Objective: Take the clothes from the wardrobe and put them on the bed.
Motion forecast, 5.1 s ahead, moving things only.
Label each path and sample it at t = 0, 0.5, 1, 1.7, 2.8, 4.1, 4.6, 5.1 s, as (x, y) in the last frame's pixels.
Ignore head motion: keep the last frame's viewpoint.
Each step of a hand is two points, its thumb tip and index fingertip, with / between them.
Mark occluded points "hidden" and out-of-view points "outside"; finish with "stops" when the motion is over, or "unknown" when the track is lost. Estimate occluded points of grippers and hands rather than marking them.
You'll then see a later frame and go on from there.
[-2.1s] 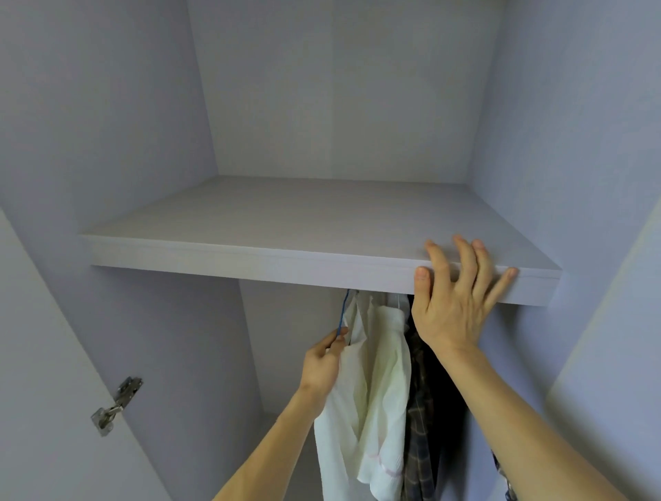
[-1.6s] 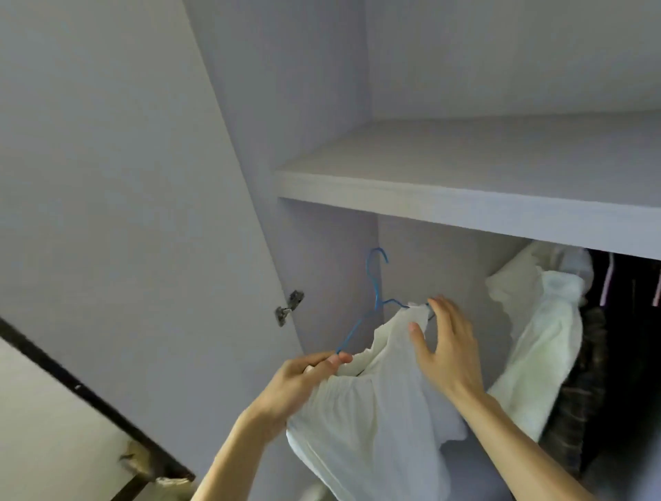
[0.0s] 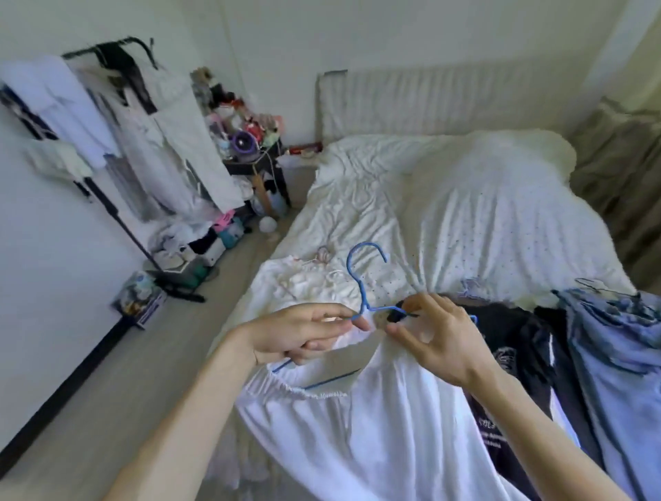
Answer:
white skirt on blue hanger: (382, 444) (257, 392) (281, 303) (300, 302) (300, 307) hidden hidden hidden
left hand: (351, 325)/(369, 331) (249, 232)/(257, 246) (282, 210)/(285, 215) (307, 240)/(308, 244) (321, 267)/(323, 265) unknown
right hand: (391, 325)/(404, 315) (361, 294)/(367, 312) (356, 259)/(350, 259) (327, 268)/(346, 247) (379, 282)/(382, 281) unknown

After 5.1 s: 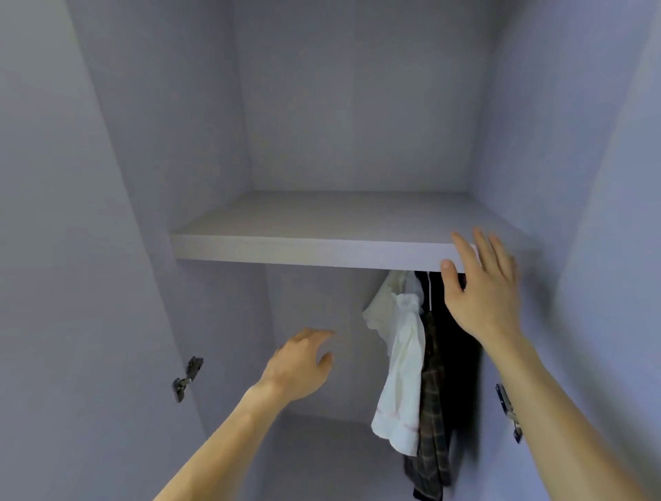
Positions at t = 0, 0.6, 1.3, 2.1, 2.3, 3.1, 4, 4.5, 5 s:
white blouse on wire hanger: (401, 367) (405, 364) (390, 352) (362, 363) (323, 425) hidden hidden hidden hidden
left hand: (330, 350)/(336, 329) (425, 317)/(399, 305) (399, 286)/(399, 288) (344, 337)/(351, 335) (300, 393)/(308, 392) unknown
right hand: (450, 262)/(456, 235) (451, 254)/(453, 232) (451, 253)/(452, 231) (447, 263)/(464, 238) (380, 329)/(396, 304) unknown

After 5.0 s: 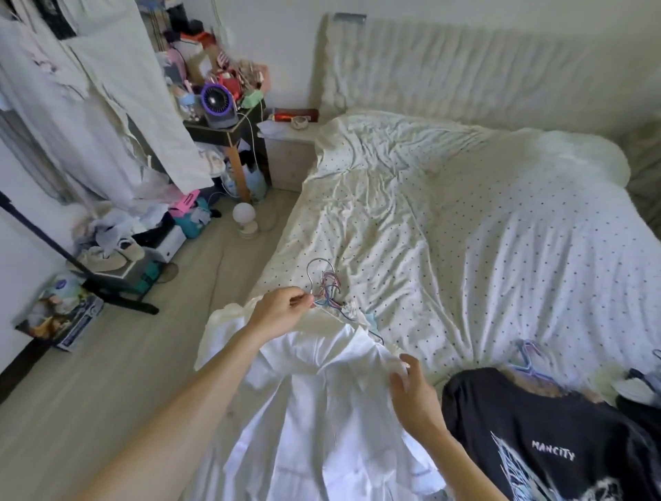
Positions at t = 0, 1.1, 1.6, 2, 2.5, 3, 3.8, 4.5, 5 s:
left hand: (311, 295)/(308, 310) (307, 382)/(302, 363) (435, 445)/(430, 430) outside unknown
right hand: (395, 376)/(398, 358) (364, 420)/(369, 409) outside unknown

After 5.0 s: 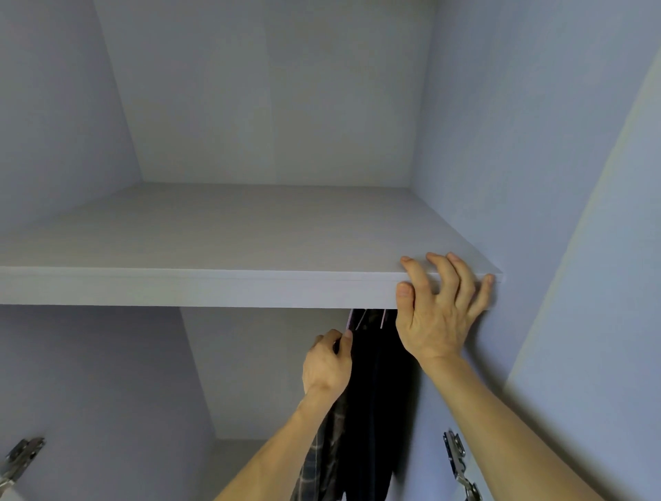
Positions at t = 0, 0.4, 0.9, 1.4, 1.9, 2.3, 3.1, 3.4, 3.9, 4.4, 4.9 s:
plaid pleated skirt on hanger: (324, 455) (334, 424) outside hidden hidden hidden hidden hidden hidden hidden hidden
left hand: (345, 329)/(347, 347) (338, 332)/(341, 343) (212, 495)/outside unknown
right hand: (410, 275)/(411, 254) (408, 276)/(410, 256) (315, 391)/(325, 348) outside unknown

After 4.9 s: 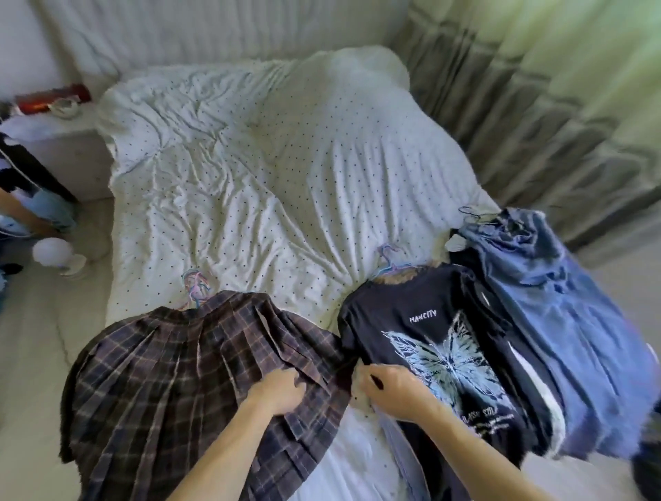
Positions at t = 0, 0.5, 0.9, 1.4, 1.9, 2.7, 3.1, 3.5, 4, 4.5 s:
left hand: (304, 380)/(297, 374) outside outside unknown
right hand: (364, 379)/(360, 375) outside outside unknown

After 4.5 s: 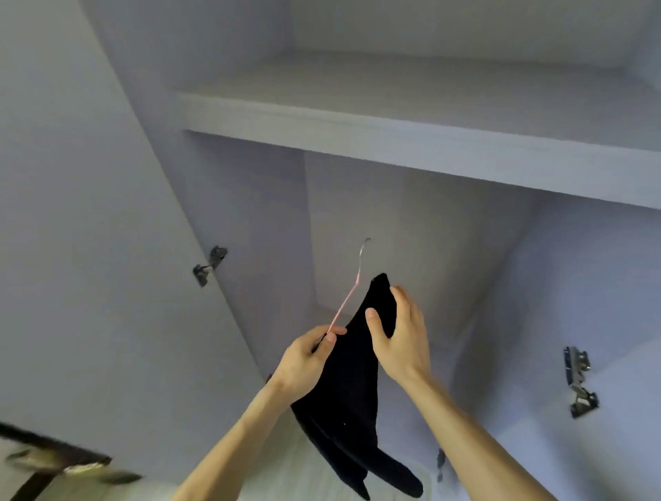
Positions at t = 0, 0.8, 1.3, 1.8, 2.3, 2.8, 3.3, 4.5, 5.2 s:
black top on pink hanger: (349, 398) outside hidden hidden hidden hidden outside hidden hidden
left hand: (333, 333)/(346, 331) outside unknown
right hand: (371, 310)/(391, 286) outside unknown

